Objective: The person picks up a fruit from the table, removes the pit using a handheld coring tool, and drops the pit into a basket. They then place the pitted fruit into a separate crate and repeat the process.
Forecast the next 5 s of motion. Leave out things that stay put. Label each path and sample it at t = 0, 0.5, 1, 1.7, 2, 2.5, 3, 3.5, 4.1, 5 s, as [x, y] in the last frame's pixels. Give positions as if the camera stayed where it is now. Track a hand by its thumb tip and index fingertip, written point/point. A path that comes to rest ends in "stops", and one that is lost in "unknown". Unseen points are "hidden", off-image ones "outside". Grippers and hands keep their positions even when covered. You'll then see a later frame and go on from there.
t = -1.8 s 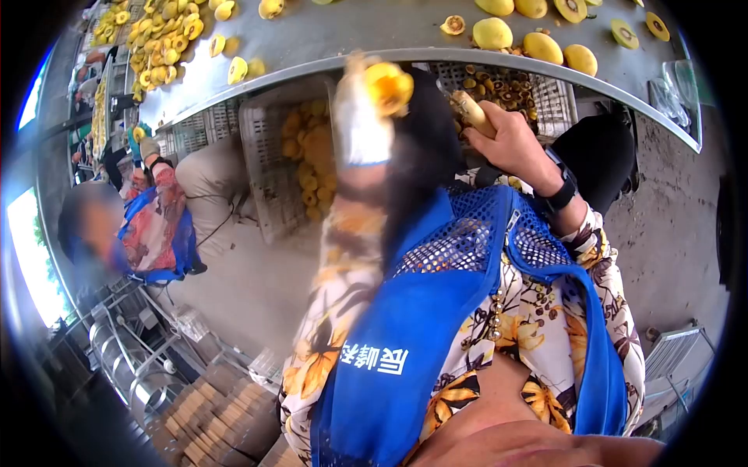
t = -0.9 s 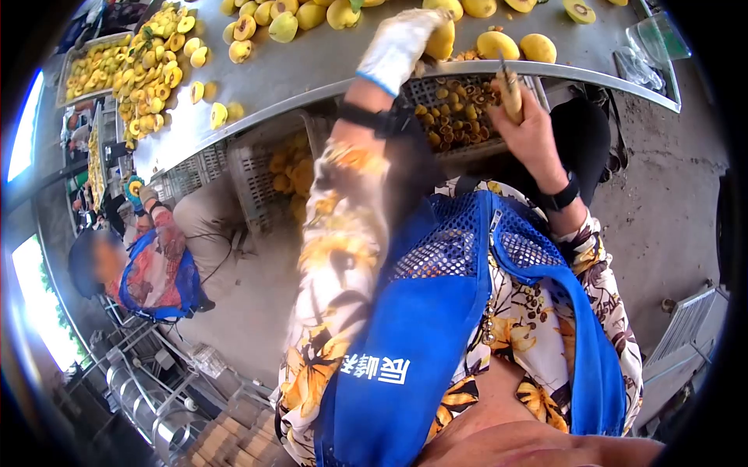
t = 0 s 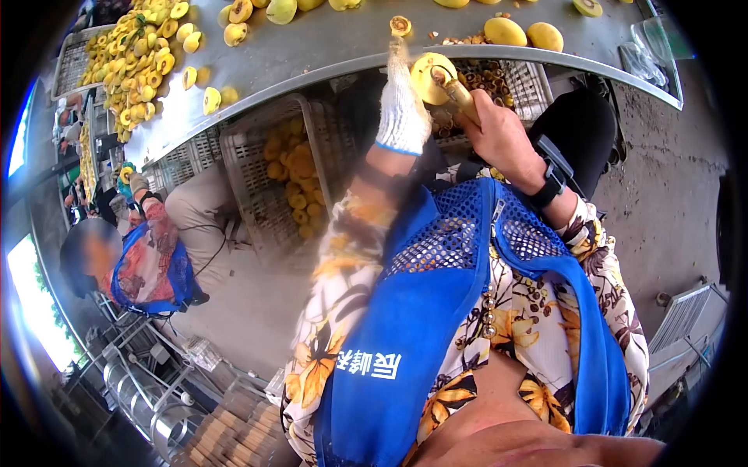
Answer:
wooden-handled coring tool: [459, 97] [456, 116] [448, 116] [438, 117] [439, 120] [438, 122] [448, 109] [459, 117] [486, 117] [452, 94]
yellow peach half: [432, 78] [439, 90] [432, 75] [432, 88] [436, 87] [435, 91] [402, 74] hidden hidden hidden
yellow peach half: [505, 33] [505, 33] [505, 33] [505, 33] [505, 33] [505, 33] [505, 33] [505, 33] [479, 43] [424, 71]
left hand: [394, 45]/[433, 58] [442, 54]/[447, 85] [430, 53]/[428, 58] [416, 50]/[438, 64] [418, 57]/[436, 65] [414, 61]/[433, 68] [357, 55]/[400, 57] [308, 90]/[304, 85] [500, 21]/[488, 12] [399, 38]/[418, 40]
right hand: [462, 119]/[473, 108] [459, 137]/[466, 126] [436, 138]/[434, 133] [432, 142]/[433, 134] [433, 149]/[431, 141] [433, 153]/[428, 144] [438, 126]/[438, 116] [461, 135]/[469, 129] [488, 137]/[496, 132] [450, 113]/[463, 105]

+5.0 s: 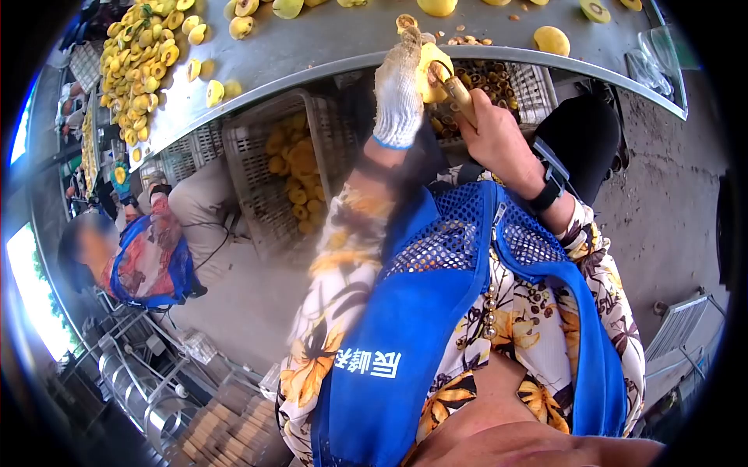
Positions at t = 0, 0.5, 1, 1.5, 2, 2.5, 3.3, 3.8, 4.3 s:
wooden-handled coring tool: [459, 97] [458, 103] [459, 98] [492, 71] [458, 85] [458, 97] [450, 116] [447, 116] [469, 110]
yellow peach half: [432, 72] [431, 82] [440, 77] [434, 101] [424, 66] [438, 72] [443, 82] [449, 84] [369, 83]
left hand: [409, 38]/[428, 42] [423, 53]/[433, 53] [423, 52]/[434, 47] [414, 36]/[458, 71] [390, 42]/[413, 45] [420, 57]/[429, 51] [430, 52]/[436, 58] [433, 56]/[443, 61] [322, 63]/[372, 66]
right hand: [457, 117]/[470, 109] [463, 125]/[471, 115] [465, 122]/[470, 110] [466, 94]/[476, 78] [441, 98]/[455, 100] [453, 116]/[468, 113] [441, 137]/[444, 135] [439, 148]/[435, 144] [461, 130]/[462, 124]

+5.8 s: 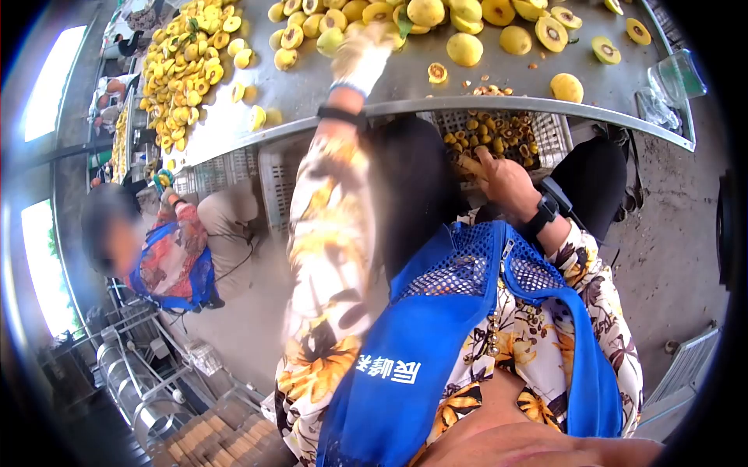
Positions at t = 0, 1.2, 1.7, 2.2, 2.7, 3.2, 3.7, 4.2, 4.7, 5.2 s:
wooden-handled coring tool: [470, 165] [467, 138] [461, 142] [466, 149] [466, 144] [497, 124] [474, 133] [469, 135] [470, 152] [466, 158]
yellow peach half: [383, 35] [453, 111] [445, 118] [455, 125] [452, 125] [460, 154] [446, 121] [454, 121] [457, 136] [459, 139]
left hand: [392, 42]/[376, 31] [435, 97]/[445, 93] [427, 101]/[441, 99] [445, 107]/[448, 103] [438, 112]/[449, 110] [445, 107]/[473, 130] [416, 100]/[445, 104] [440, 109]/[445, 106] [453, 115]/[455, 109] [459, 119]/[460, 118]
right hand: [484, 179]/[484, 156] [467, 159]/[480, 155] [472, 164]/[478, 153] [472, 173]/[480, 163] [474, 169]/[481, 158] [479, 149]/[492, 119] [461, 146]/[477, 143] [469, 160]/[482, 153] [474, 176]/[482, 164] [472, 179]/[476, 166]

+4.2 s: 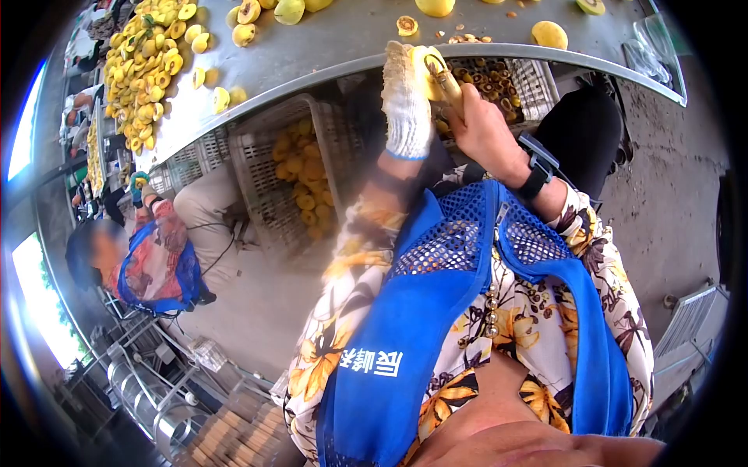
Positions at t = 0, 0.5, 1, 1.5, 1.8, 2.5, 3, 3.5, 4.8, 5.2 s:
wooden-handled coring tool: [446, 84] [449, 104] [445, 111] [444, 117] [438, 119] [433, 120] [439, 118] [472, 113] [523, 101] [475, 60]
yellow peach half: [428, 72] [433, 88] [436, 90] [430, 88] [428, 92] [430, 90] [417, 80] [306, 141] hidden hidden
yellow peach half: [435, 5] [435, 5] [435, 5] [435, 5] [435, 5] [435, 5] [435, 5] [435, 5] [445, 3] [446, 66]
left hand: [411, 61]/[417, 58] [426, 65]/[428, 59] [433, 68]/[434, 68] [407, 65]/[423, 72] [406, 62]/[430, 69] [406, 65]/[425, 71] [385, 63]/[413, 62] [282, 124]/[291, 123] outside [433, 75]/[432, 37]
right hand: [449, 112]/[463, 104] [456, 129]/[463, 115] [454, 133]/[457, 119] [439, 143]/[441, 139] [435, 149]/[434, 140] [430, 151]/[429, 142] [434, 137]/[432, 129] [470, 127]/[477, 123] [517, 118]/[524, 100] [459, 78]/[470, 53]

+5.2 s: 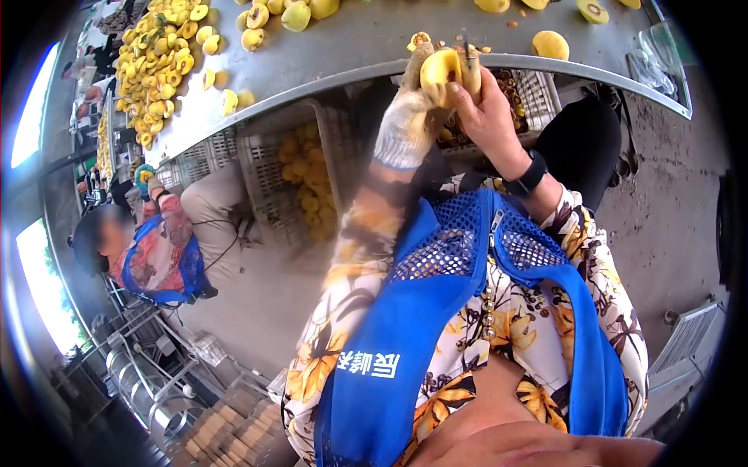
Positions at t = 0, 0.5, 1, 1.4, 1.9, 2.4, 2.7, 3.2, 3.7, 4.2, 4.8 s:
wooden-handled coring tool: [470, 70] [458, 104] [452, 109] [447, 121] [446, 129] [442, 129] [439, 130] [437, 133] [433, 136] [469, 123] [512, 122]
yellow peach half: [441, 76] [426, 82] [437, 86] [437, 89] [440, 93] [430, 100] [428, 104] [432, 103] [417, 95] hidden hidden
yellow peach half: [492, 4] [492, 4] [492, 4] [492, 4] [492, 4] [492, 4] [492, 4] [492, 4] [492, 4] [492, 4] [457, 31]
left hand: [425, 85]/[427, 48] [394, 64]/[417, 64] [424, 77]/[425, 73] [427, 71]/[429, 68] [432, 75]/[433, 75] [408, 66]/[430, 79] [401, 71]/[420, 79] [413, 73]/[430, 80] [394, 71]/[430, 80] [293, 111]/[290, 117] outside
right hand: [453, 88]/[465, 63] [459, 119]/[466, 99] [459, 133]/[466, 116] [448, 145]/[454, 127] [443, 145]/[446, 134] [434, 153]/[435, 146] [433, 161]/[432, 154] [434, 163]/[429, 154] [427, 164]/[423, 154] [462, 148]/[462, 142] [497, 142]/[498, 137]

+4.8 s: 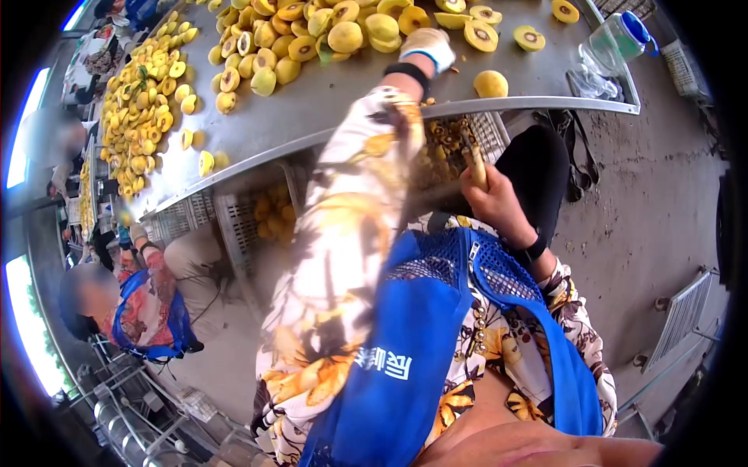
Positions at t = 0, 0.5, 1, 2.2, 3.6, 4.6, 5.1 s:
wooden-handled coring tool: [476, 163] [421, 143] [427, 156] [424, 166] [470, 170] [423, 164] [427, 164]
yellow peach half: [415, 88] [389, 127] [409, 136] [419, 140] hidden hidden hidden
yellow peach half: [491, 84] [491, 84] [491, 84] [491, 84] [485, 78] [405, 146] [411, 143]
left hand: [446, 50]/[445, 44] [364, 97]/[385, 100] [394, 105]/[411, 112] [406, 117]/[416, 124] [489, 66]/[486, 62] [391, 122]/[407, 122] [390, 119]/[407, 122]
right hand: [465, 183]/[464, 179] [425, 159]/[434, 151] [434, 174]/[440, 164] [422, 194]/[419, 188] [470, 190]/[480, 183] [429, 184]/[434, 173] [424, 183]/[427, 173]

